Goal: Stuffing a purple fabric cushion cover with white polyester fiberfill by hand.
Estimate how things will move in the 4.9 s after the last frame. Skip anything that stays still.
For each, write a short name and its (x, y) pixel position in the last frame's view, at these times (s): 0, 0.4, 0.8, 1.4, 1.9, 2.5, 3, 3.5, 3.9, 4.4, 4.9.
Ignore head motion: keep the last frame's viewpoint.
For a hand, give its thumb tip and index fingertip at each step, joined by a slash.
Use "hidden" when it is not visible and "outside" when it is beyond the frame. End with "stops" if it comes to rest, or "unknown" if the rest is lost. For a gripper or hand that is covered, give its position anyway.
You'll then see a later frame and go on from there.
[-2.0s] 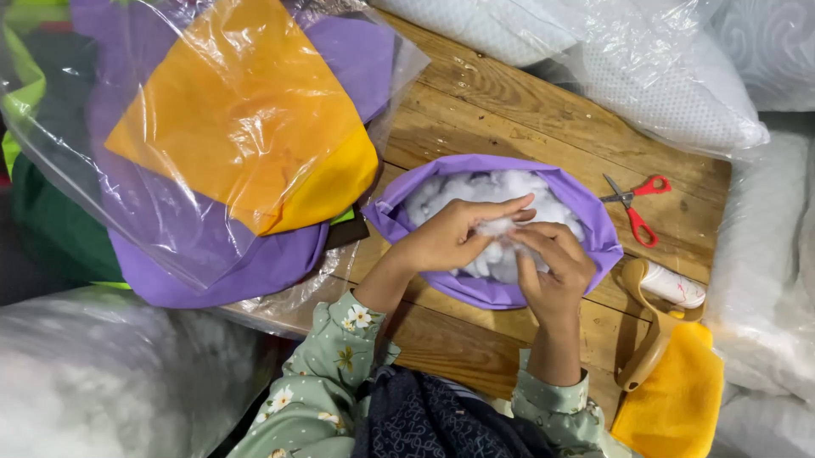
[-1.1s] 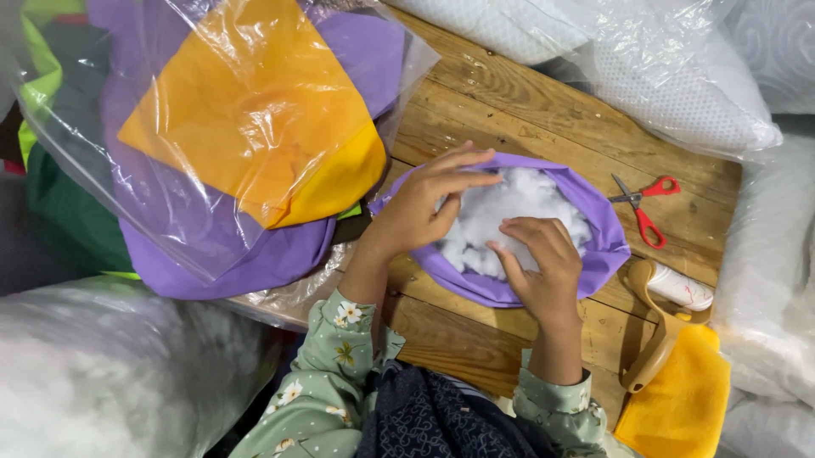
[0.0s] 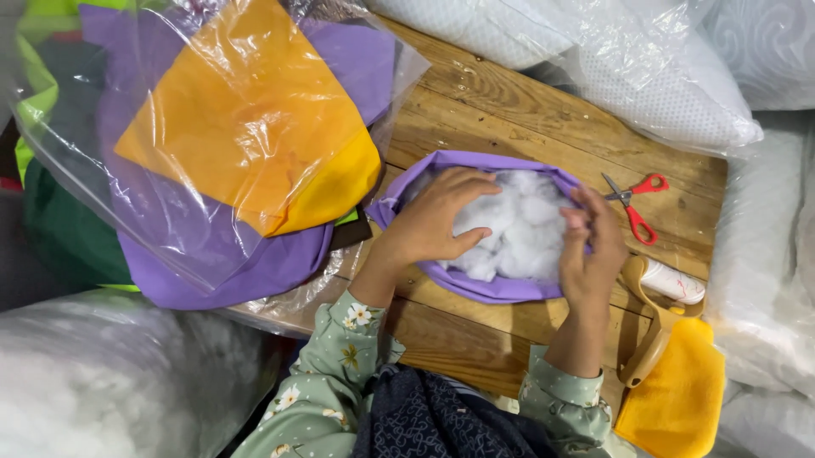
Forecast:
handful of white fiberfill: hidden hidden hidden hidden outside outside (387, 197) (573, 235) (568, 243) (570, 248) (577, 250)
left hand: (483, 236)/(496, 201) (465, 267)/(483, 217) (480, 240)/(493, 208) outside outside outside outside outside outside outside outside
right hand: (565, 219)/(572, 191) (503, 250)/(511, 219) (505, 212)/(506, 211) (366, 269)/(368, 270) outside outside (407, 190)/(410, 148) (584, 227)/(607, 239) (575, 242)/(587, 251) (555, 244)/(562, 254) (561, 239)/(570, 251)

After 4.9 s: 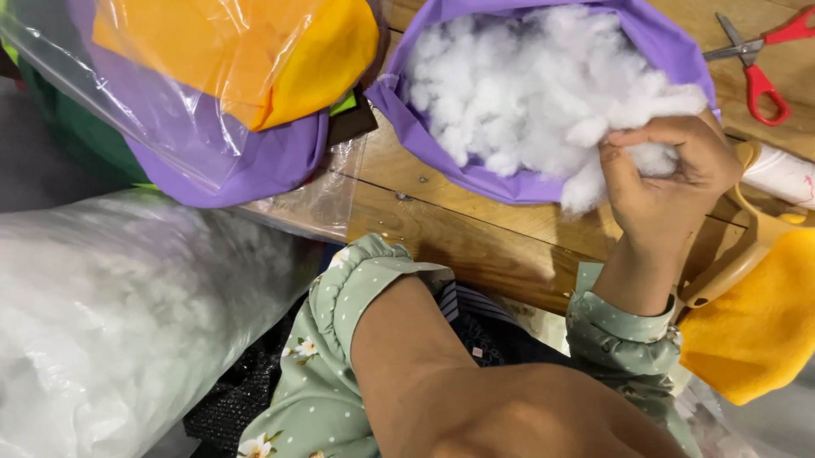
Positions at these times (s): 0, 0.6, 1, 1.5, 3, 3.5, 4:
handful of white fiberfill: (627, 137) (589, 144) (514, 66) (483, 79) (471, 47) (512, 98) (428, 20)
left hand: (659, 424)/(663, 437) (586, 212)/(661, 81) (514, 90)/(531, 41) (510, 76)/(509, 57) (492, 58)/(499, 37) (519, 109)/(531, 93) (469, 20)/(472, 9)
right hand: (607, 122)/(617, 139) (573, 159)/(582, 152) (551, 117)/(610, 77) (635, 104)/(632, 102) (610, 97)/(613, 113) (538, 123)/(561, 92) (666, 81)/(665, 80)

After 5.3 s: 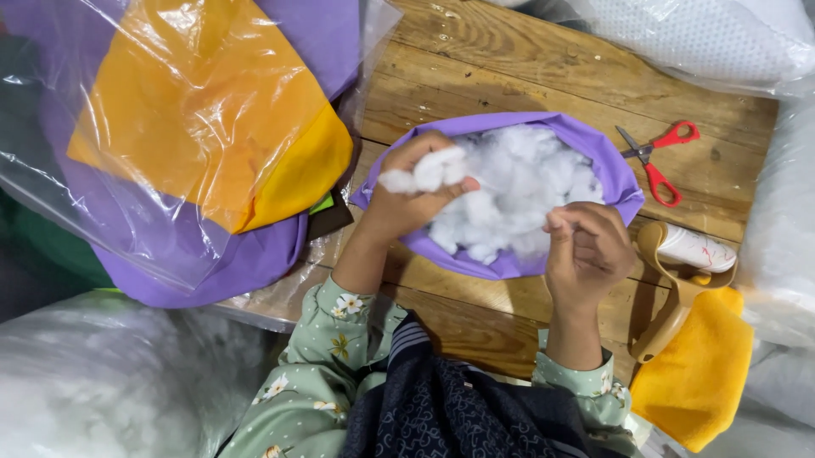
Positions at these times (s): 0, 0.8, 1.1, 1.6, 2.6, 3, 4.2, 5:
handful of white fiberfill: (430, 172) (402, 152) (469, 193) (492, 218) (483, 227) (446, 204) (462, 164) hidden
left hand: (474, 181)/(457, 167) (442, 162)/(426, 135) (495, 196)/(498, 187) (497, 203)/(502, 208) (506, 232)/(496, 241) (477, 205)/(480, 214) (441, 160)/(467, 145) (430, 173)/(467, 125)
right hand: (554, 209)/(558, 211) (601, 189)/(611, 197) (522, 247)/(556, 205) (546, 214)/(549, 216) (499, 218)/(500, 216) (569, 212)/(575, 212) (530, 204)/(520, 203) (496, 222)/(519, 196)

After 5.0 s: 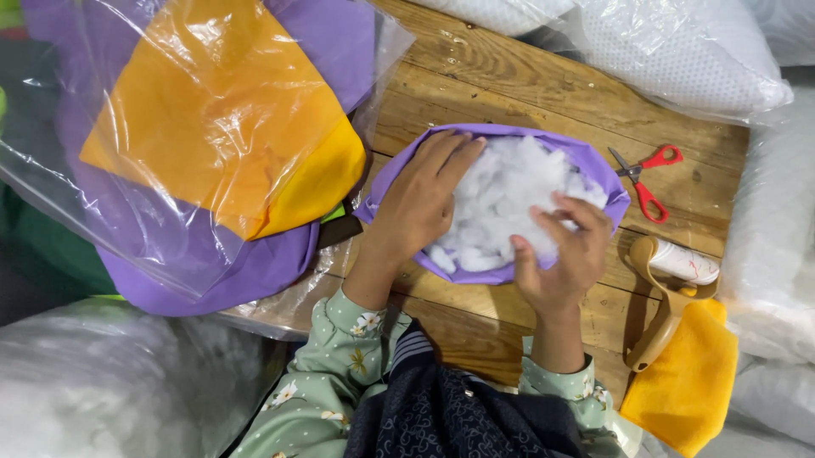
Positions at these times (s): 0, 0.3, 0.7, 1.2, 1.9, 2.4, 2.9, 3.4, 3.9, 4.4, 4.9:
left hand: (444, 187)/(483, 143) (528, 247)/(541, 177) (436, 206)/(450, 183) (465, 222)/(478, 195) (498, 219)/(524, 162) (473, 228)/(498, 192) outside outside outside outside outside
right hand: (512, 234)/(533, 209) (475, 224)/(479, 198) (529, 221)/(530, 209) (507, 215)/(510, 199) (545, 195)/(560, 179) (497, 204)/(491, 195) outside outside outside outside outside

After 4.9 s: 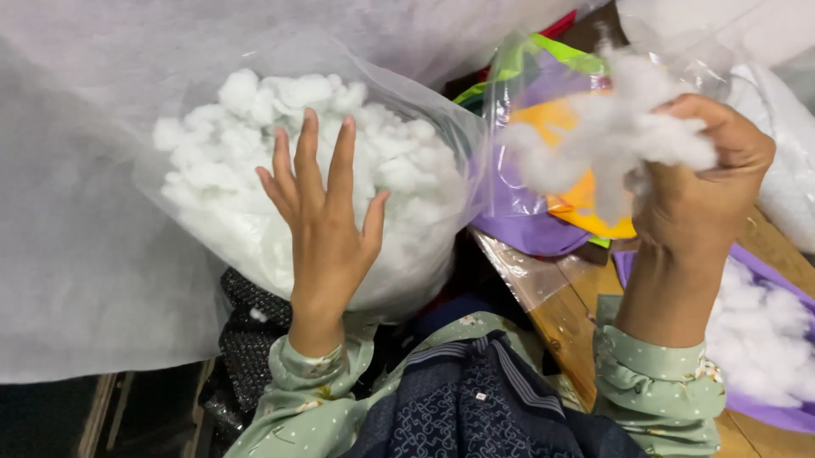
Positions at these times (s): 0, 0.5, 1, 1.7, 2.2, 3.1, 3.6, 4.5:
handful of white fiberfill: (614, 134) (765, 299) (750, 276) (713, 257) (751, 295) (756, 286) (762, 298) (745, 275)
left hand: (385, 190)/(351, 123) (731, 317)/(751, 206) (791, 296)/(778, 285) (736, 286)/(737, 273) (761, 326)/(771, 303) (768, 306)/(773, 289) (759, 298)/(733, 294) (767, 299)/(761, 289)
right hand: (646, 133)/(655, 122) outside (782, 318)/outside outside (768, 337)/outside (780, 347)/(809, 333) (808, 352)/outside (813, 339)/outside

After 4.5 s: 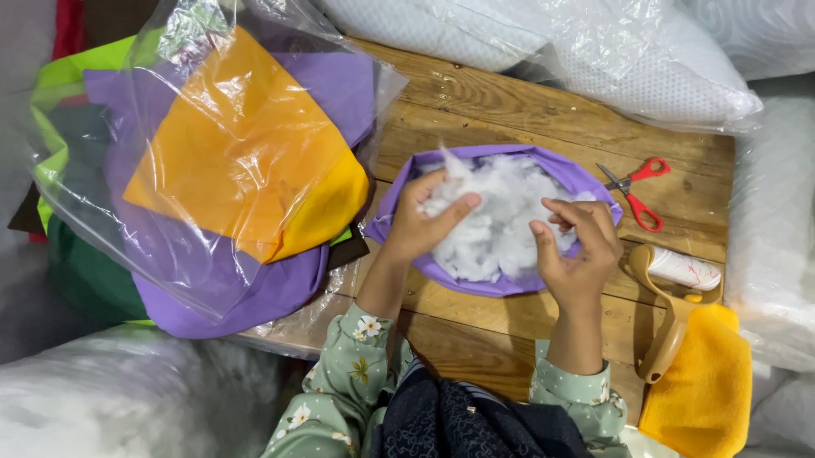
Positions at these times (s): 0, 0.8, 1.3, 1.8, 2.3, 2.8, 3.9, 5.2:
handful of white fiberfill: (451, 188) (400, 217) (471, 211) (410, 190) (456, 201) (486, 200) (509, 218) (476, 217)
left hand: (480, 201)/(473, 188) (375, 198)/(404, 168) (500, 206)/(483, 183) (427, 161)/(423, 165) (484, 196)/(465, 170) (481, 206)/(480, 190) (497, 213)/(502, 211) (494, 199)/(481, 188)
right hand: (531, 215)/(544, 200) (490, 230)/(468, 230) (478, 241)/(500, 205) (589, 199)/(605, 198) (493, 241)/(529, 197) (531, 217)/(551, 203) (525, 227)/(540, 214) (463, 248)/(493, 212)

